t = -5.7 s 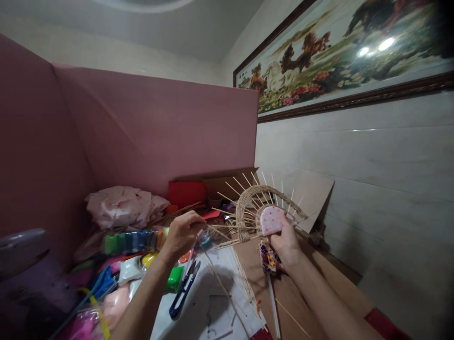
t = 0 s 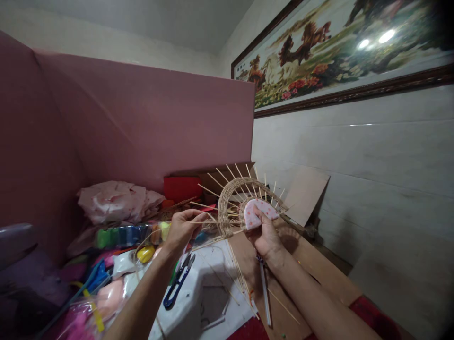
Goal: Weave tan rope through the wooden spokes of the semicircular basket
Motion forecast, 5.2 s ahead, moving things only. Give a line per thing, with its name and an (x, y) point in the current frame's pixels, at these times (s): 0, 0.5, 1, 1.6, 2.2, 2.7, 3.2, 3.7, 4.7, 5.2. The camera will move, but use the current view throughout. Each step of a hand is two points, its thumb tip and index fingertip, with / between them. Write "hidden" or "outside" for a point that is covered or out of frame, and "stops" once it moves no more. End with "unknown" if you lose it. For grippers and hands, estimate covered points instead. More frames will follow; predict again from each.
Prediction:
semicircular woven basket with wooden spokes: hidden (246, 207) (243, 211) (240, 214) (236, 218) (235, 220) (233, 222) (231, 224) (229, 229) (227, 232)
tan rope: (177, 225) (177, 225) (176, 208) (176, 207) (177, 209) (178, 211) (173, 207) (186, 217) (170, 207) (174, 212)
left hand: (208, 212)/(208, 219) (209, 216)/(209, 218) (185, 207)/(183, 207) (182, 206)/(180, 207) unknown

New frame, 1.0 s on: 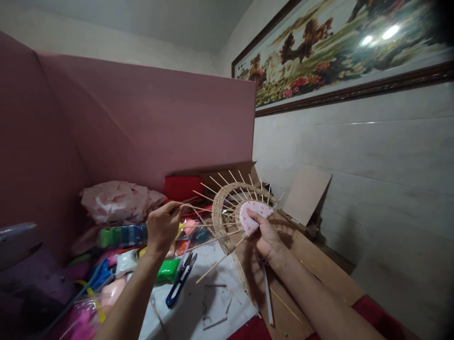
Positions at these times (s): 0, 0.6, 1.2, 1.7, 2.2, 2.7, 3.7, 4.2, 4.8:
semicircular woven basket with wooden spokes: (245, 210) (242, 213) (238, 217) (237, 219) (234, 221) (232, 223) (231, 228) (228, 231) (228, 232)
tan rope: (177, 207) (178, 206) (179, 209) (179, 210) (175, 206) (187, 216) (172, 206) (176, 211) (185, 226)
right hand: (246, 212)/(248, 209) (244, 215)/(244, 210) (242, 217)/(241, 213) (241, 219)/(239, 214) (239, 222)/(236, 216) (238, 224)/(233, 218) (235, 229)/(231, 225) (235, 235)/(229, 230) (236, 235)/(230, 230)

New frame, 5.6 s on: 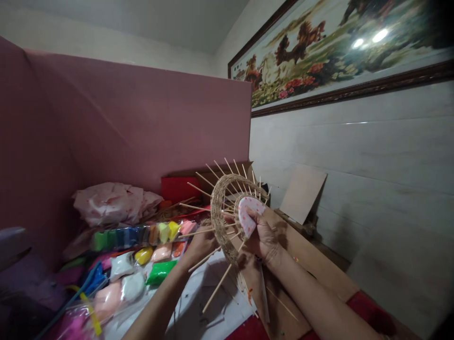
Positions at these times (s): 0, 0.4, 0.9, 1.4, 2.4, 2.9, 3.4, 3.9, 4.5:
semicircular woven basket with wooden spokes: (240, 210) (256, 199) (275, 198) (284, 199) (275, 200) (272, 201) (274, 200) stops
tan rope: (207, 238) (205, 247) (189, 278) (166, 278) (169, 269) (168, 263) (167, 261) (165, 274) (159, 284)
left hand: (227, 236)/(230, 240) (218, 237)/(219, 242) (194, 258)/(199, 259) (173, 255)/(173, 258) (156, 236)/(159, 231) (153, 234)/(149, 234) (161, 242)/(159, 234) (163, 257)/(172, 246) (166, 260)/(175, 242)
right hand: (245, 211)/(235, 209) (256, 206)/(254, 200) (272, 200)/(271, 198) (280, 199)/(280, 202) (270, 202)/(271, 203) (266, 202)/(267, 202) (268, 201)/(270, 205) (273, 200)/(272, 203) (272, 201)/(274, 202)

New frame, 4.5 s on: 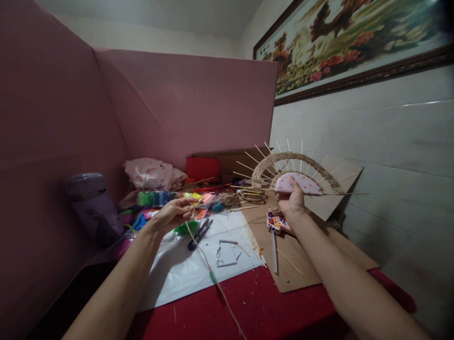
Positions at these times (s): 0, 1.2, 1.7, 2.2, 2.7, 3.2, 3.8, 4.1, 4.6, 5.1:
semicircular woven basket with wooden spokes: (295, 177) (296, 176) (293, 177) (289, 176) (278, 176) (277, 176) stops
tan rope: (187, 224) (184, 232) (190, 247) (237, 254) stops
left hand: (192, 212)/(198, 201) (198, 213)/(197, 213) (210, 232)/(210, 244) (215, 220)/(207, 235) (203, 219)/(208, 219) (210, 228)/(212, 226) (209, 227)/(213, 226) (209, 228)/(213, 228) (209, 226)/(213, 229) (209, 226)/(212, 231)
right hand: (289, 178)/(291, 179) (291, 177)/(291, 178) (288, 177)/(289, 181) (285, 177)/(286, 180) (278, 179)/(277, 180) (275, 179)/(276, 181) (275, 181)/(276, 180) (274, 181)/(275, 181) stops

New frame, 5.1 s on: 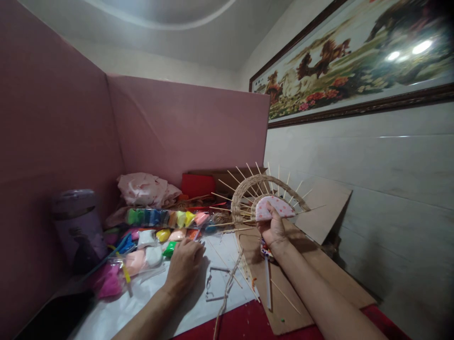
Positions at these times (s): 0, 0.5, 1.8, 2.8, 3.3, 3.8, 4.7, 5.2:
semicircular woven basket with wooden spokes: (268, 199) (268, 201) (267, 200) (265, 201) (261, 203) (257, 204) (236, 218) (237, 220)
tan rope: (228, 287) (228, 287) (228, 287) (228, 287) (228, 287) (228, 287) (205, 204) (205, 203)
left hand: (201, 250)/(203, 256) (199, 251)/(202, 256) (199, 246)/(202, 248) (202, 231)/(200, 235) (195, 233)/(196, 235) (196, 233)/(197, 236) (222, 198)/(222, 198) (216, 193)/(216, 192)
right hand: (266, 203)/(267, 205) (266, 204)/(268, 205) (265, 204)/(267, 204) (262, 207)/(263, 205) (260, 208)/(261, 204) (257, 209)/(259, 206) (241, 218)/(233, 218) (242, 220)/(236, 219)

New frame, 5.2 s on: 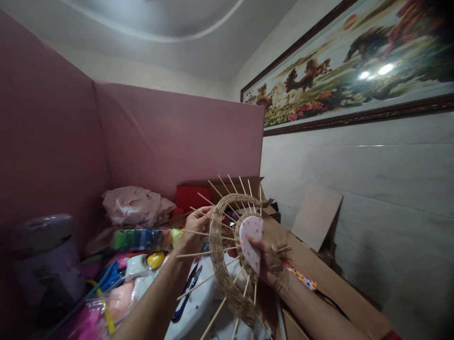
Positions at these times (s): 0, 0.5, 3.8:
semicircular woven basket with wooden spokes: (241, 240) (243, 241) (240, 269)
tan rope: (207, 225) (208, 223) (191, 217)
left hand: (219, 212)/(218, 210) (215, 209)/(215, 209) (190, 204)/(189, 206)
right hand: (246, 239)/(240, 239) (249, 241)/(242, 238) (257, 273)/(229, 273)

